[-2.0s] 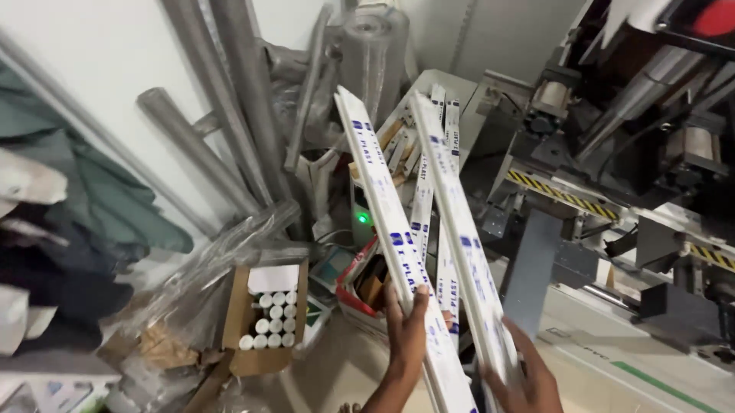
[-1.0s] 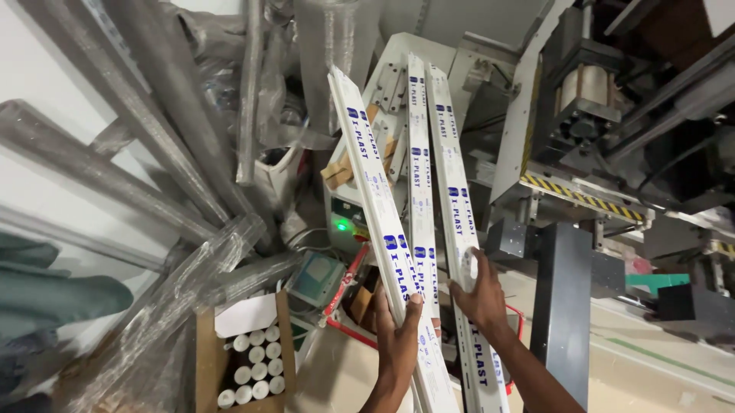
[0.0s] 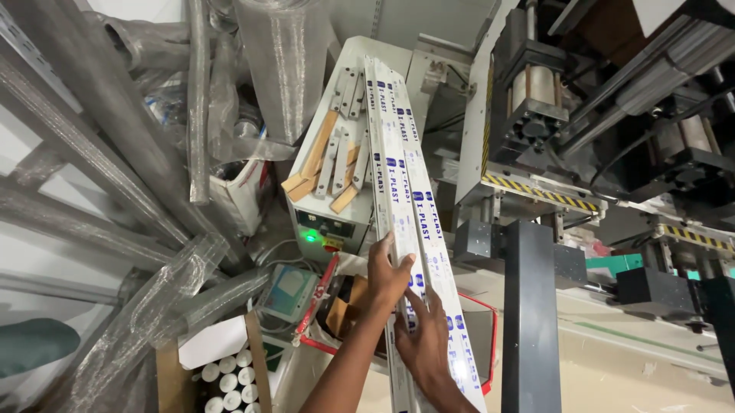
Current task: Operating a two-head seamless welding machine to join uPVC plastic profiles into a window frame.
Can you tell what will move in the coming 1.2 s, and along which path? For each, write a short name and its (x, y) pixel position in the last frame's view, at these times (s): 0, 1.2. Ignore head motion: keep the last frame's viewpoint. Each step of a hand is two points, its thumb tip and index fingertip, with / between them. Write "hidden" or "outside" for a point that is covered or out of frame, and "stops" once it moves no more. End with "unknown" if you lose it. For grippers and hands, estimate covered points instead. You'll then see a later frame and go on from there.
long white uPVC profile: (399, 229) (401, 210)
left hand: (412, 257)/(391, 233) (403, 281)/(375, 254)
right hand: (401, 322)/(409, 292) (402, 366)/(419, 325)

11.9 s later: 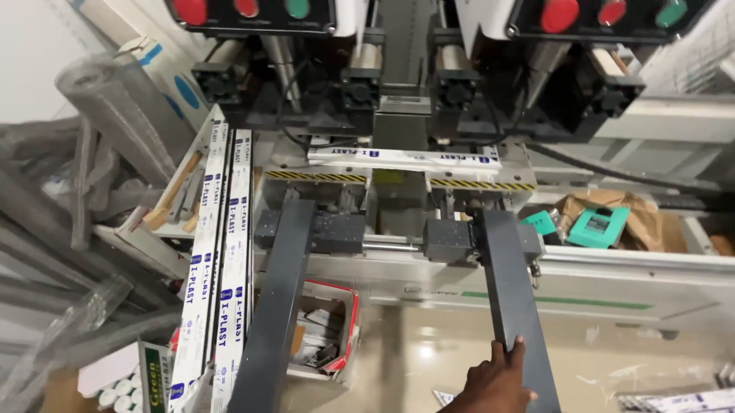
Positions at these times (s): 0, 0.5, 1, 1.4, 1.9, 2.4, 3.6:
small white uPVC window frame: (404, 147) (404, 147) (404, 147) (402, 138) (405, 128) (407, 150) (393, 318)
left hand: (532, 398)/(514, 338) (459, 319)/(447, 303) (405, 191)/(396, 204) (399, 160)/(397, 169) (405, 153)/(397, 159) (407, 188)/(399, 195) (363, 387)/(353, 356)

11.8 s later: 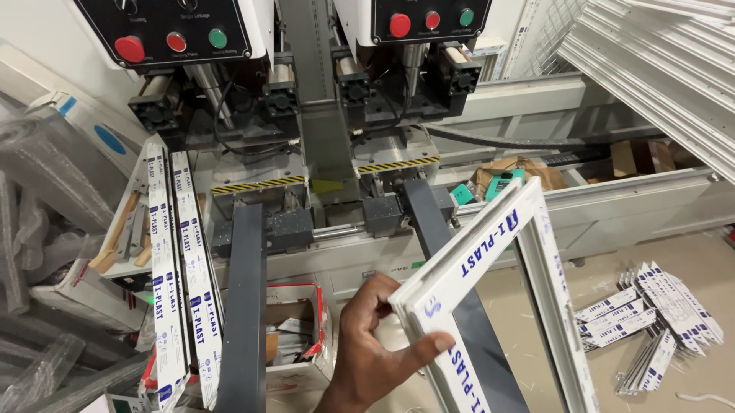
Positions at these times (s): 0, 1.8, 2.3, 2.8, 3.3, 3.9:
small white uPVC window frame: (505, 327) (531, 404) outside outside outside outside
left hand: (446, 340)/(414, 303) outside/(518, 387) outside outside outside/(560, 403) (557, 404)/(562, 397)

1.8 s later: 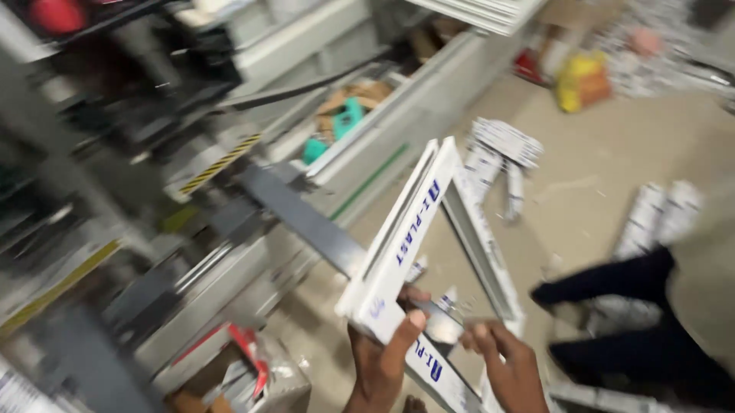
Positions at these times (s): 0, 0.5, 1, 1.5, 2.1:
small white uPVC window frame: (434, 287) (520, 375) outside (530, 396) (534, 357)
left hand: (420, 326)/(412, 291) outside/(503, 392) (475, 321)/(480, 295) (462, 274)/(457, 261) (456, 263)/(456, 255)
right hand: (481, 334)/(473, 327) (510, 370)/(532, 352) outside (534, 410)/(551, 401) (546, 365)/(558, 369)

